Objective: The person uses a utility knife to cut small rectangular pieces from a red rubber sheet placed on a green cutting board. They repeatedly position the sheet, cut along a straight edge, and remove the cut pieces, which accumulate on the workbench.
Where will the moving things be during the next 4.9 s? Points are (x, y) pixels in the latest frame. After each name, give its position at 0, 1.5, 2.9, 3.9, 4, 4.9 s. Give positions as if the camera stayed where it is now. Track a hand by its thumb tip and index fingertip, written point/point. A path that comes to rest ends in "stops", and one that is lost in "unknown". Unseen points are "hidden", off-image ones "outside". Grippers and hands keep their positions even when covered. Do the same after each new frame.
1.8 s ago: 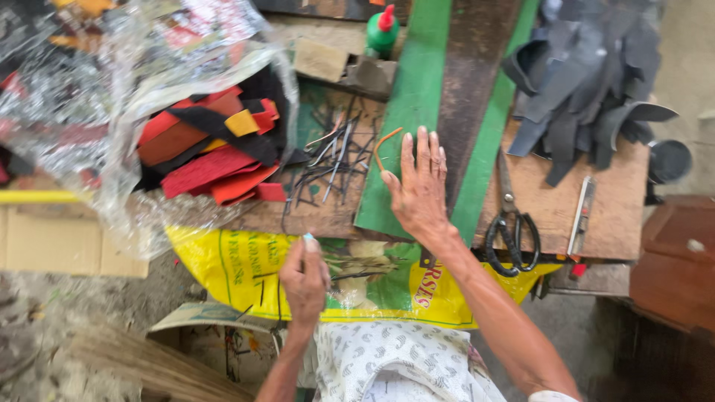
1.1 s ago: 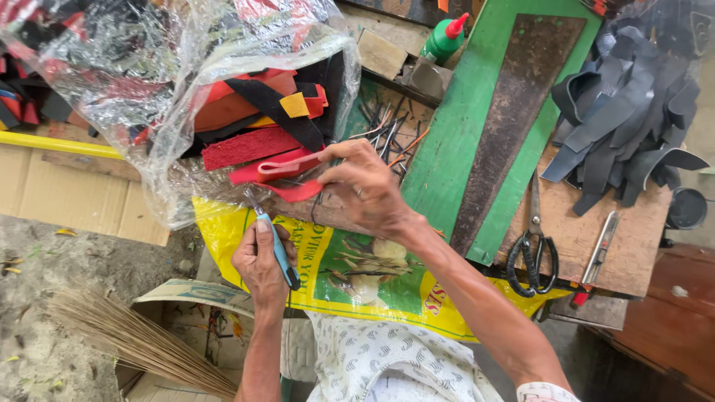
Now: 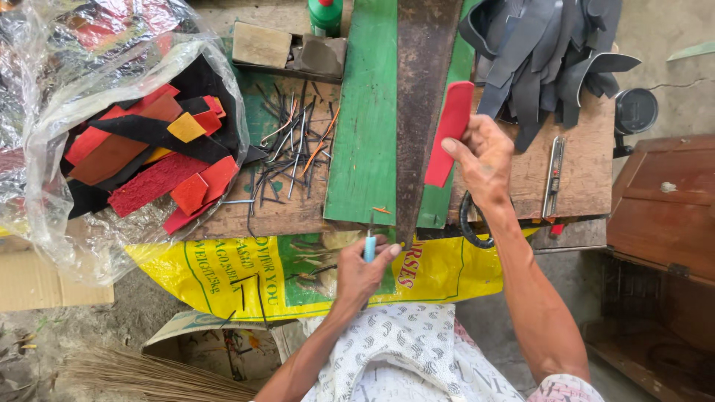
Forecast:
blue-handled utility knife: (370, 246) (324, 239) (335, 236) (336, 244) (335, 241) (332, 239)
rusty saw blade: (422, 100) (400, 96) (380, 118) (387, 106) stops
crimson rubber strip: (449, 132) (361, 129) stops
left hand: (397, 247)/(385, 238) (346, 231)/(350, 224) (356, 224)/(358, 228) stops
right hand: (444, 140)/(452, 124) (388, 175)/(378, 152) (387, 97)/(365, 92) (400, 96)/(387, 74) (395, 111)/(392, 85) (354, 175)/(381, 101)

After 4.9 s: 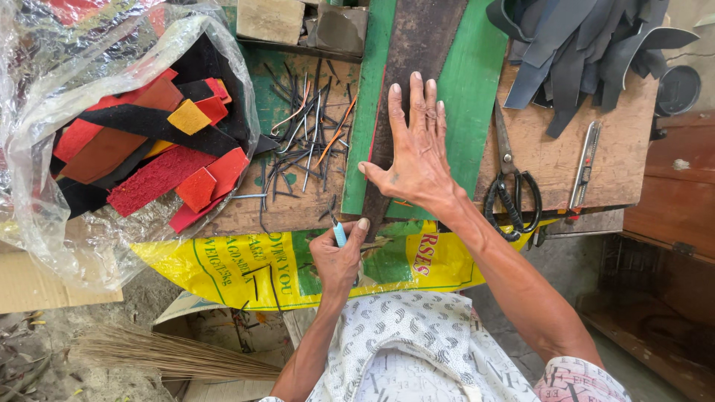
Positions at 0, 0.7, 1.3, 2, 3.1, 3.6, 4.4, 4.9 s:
right hand: (364, 168)/(397, 83) (374, 162)/(394, 91) (378, 150)/(399, 89) (368, 164)/(396, 78) (376, 148)/(395, 81) (379, 152)/(390, 75) (378, 145)/(390, 71) (376, 161)/(388, 73)

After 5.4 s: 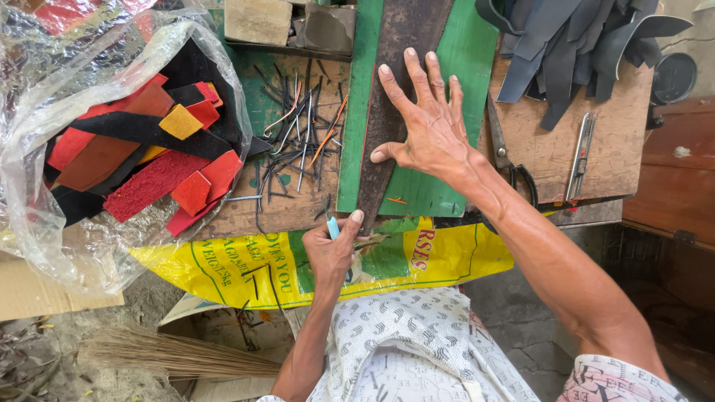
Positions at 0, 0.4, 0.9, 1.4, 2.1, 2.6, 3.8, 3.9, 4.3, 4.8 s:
blue-handled utility knife: (333, 228) (294, 226) (363, 94) (368, 84) (370, 96) (368, 136) (369, 94) (369, 92) (366, 127) (369, 94)
left hand: (356, 215)/(358, 224) (317, 218)/(304, 216) (363, 107)/(365, 95) (371, 95)/(372, 86) (369, 107)/(372, 100) (368, 144)/(369, 135) (369, 102)/(370, 99) (368, 108)/(369, 107) (365, 139)/(368, 132) (368, 107)/(369, 100)
right hand: (372, 164)/(382, 69) (375, 157)/(387, 70) (385, 150)/(379, 72) (383, 142)/(378, 73) (384, 146)/(380, 72) stops

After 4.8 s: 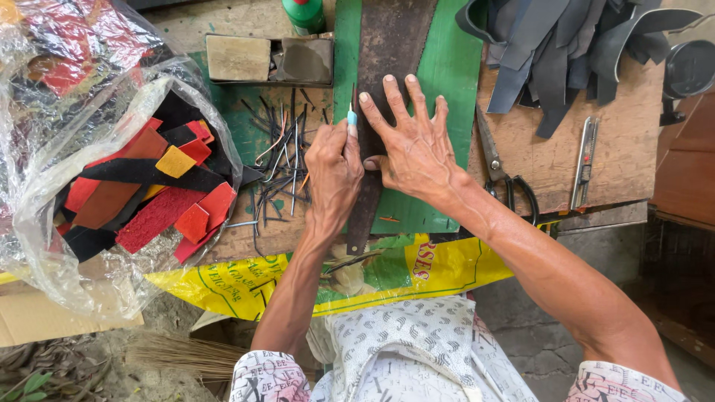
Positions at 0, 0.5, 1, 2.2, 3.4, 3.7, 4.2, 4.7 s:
blue-handled utility knife: (352, 118) (352, 119) (350, 144) (351, 118) (350, 154) (317, 141) (321, 237) (294, 245)
rusty saw blade: (383, 104) (383, 104) (383, 104) (383, 104) (383, 104) (383, 104) (383, 104) (350, 112)
left hand: (351, 132)/(353, 124) (352, 128)/(354, 126) (350, 157)/(352, 154) (352, 129)/(354, 121) (351, 162)/(351, 160) (323, 150)/(316, 144) (332, 233)/(319, 229) (312, 239)/(303, 228)
right hand: (371, 170)/(363, 99) (373, 168)/(362, 99) (371, 168)/(363, 97) (372, 167)/(363, 96) (369, 166)/(362, 95) (367, 167)/(360, 98) (373, 156)/(352, 95) (389, 126)/(404, 73)

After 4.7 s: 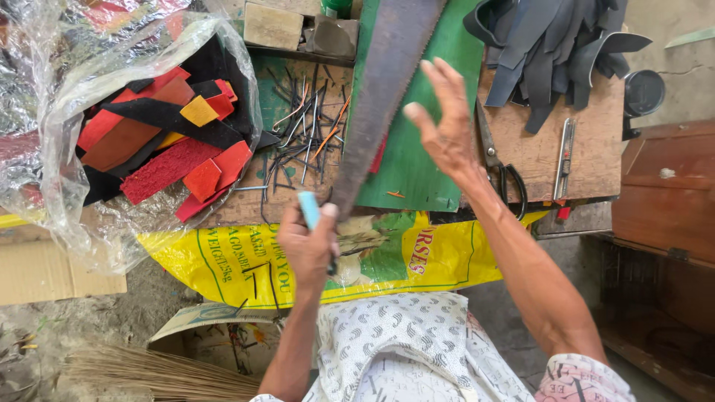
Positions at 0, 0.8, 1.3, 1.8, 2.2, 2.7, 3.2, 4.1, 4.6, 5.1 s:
blue-handled utility knife: (312, 214) (266, 195) (341, 171) (332, 147) (332, 140) (324, 175) (293, 183) (256, 239) (248, 233) (323, 190)
rusty saw blade: (380, 89) (378, 73) (401, 51) stops
crimson rubber strip: (380, 154) (415, 127) (387, 187) (368, 186) (367, 180) (373, 169) (372, 171) hidden hidden hidden
orange-red folded rubber strip: (216, 172) (216, 172) (216, 172) (216, 172) (216, 172) (216, 172) (216, 172) (220, 174) (282, 152) (369, 171)
left hand: (330, 208)/(321, 200) (290, 191)/(274, 180) (376, 177)/(348, 159) (357, 150)/(354, 152) (355, 143)/(351, 142) (359, 176)/(352, 161) (320, 176)/(317, 174) (255, 224)/(273, 225) (258, 214)/(271, 206) (347, 183)/(353, 176)
right hand: (407, 111)/(424, 66) (420, 142)/(446, 114) (403, 217)/(415, 177) (378, 220)/(368, 209) (374, 222)/(370, 229) (385, 186)/(374, 178) (381, 179)/(372, 174) (254, 167)/(241, 148) (298, 134)/(299, 121) (368, 153)/(388, 127)

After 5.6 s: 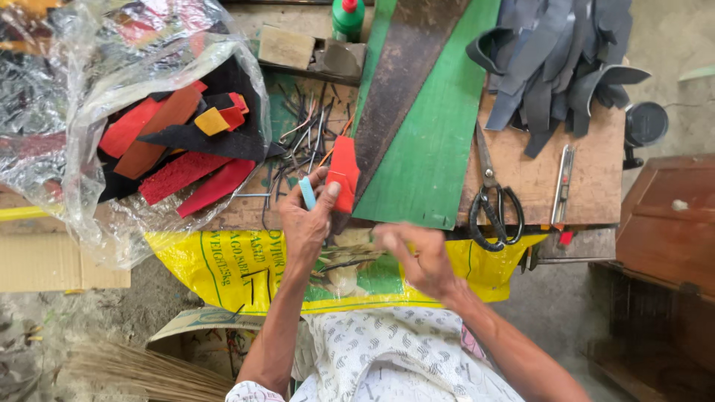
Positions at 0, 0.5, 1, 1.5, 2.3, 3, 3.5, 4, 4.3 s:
blue-handled utility knife: (307, 195) (354, 205) (312, 231) (321, 229) (312, 226) (315, 213) (305, 207) (291, 188) (313, 206)
rusty saw blade: (395, 89) (395, 89) (391, 99) (385, 99) (386, 101) (393, 92) (385, 93) (380, 91) (404, 91)
orange-red folded rubber strip: (342, 174) (394, 169) (394, 154) (389, 158) (380, 177) (399, 200) (403, 164) (396, 173) (396, 174)
left hand: (332, 190)/(328, 177) (376, 199)/(374, 202) (334, 226)/(316, 224) (343, 227)/(327, 220) (336, 228)/(326, 235) (335, 210)/(331, 212) (328, 204)/(329, 203) (315, 184)/(318, 184) (335, 207)/(339, 206)
right hand: (383, 236)/(375, 229) (403, 173)/(416, 163) (402, 166)/(398, 150) (380, 196)/(389, 161) (383, 204)/(396, 172) (409, 188)/(409, 186) (415, 175)/(415, 166) (399, 211)/(406, 177) (386, 197)/(400, 173)

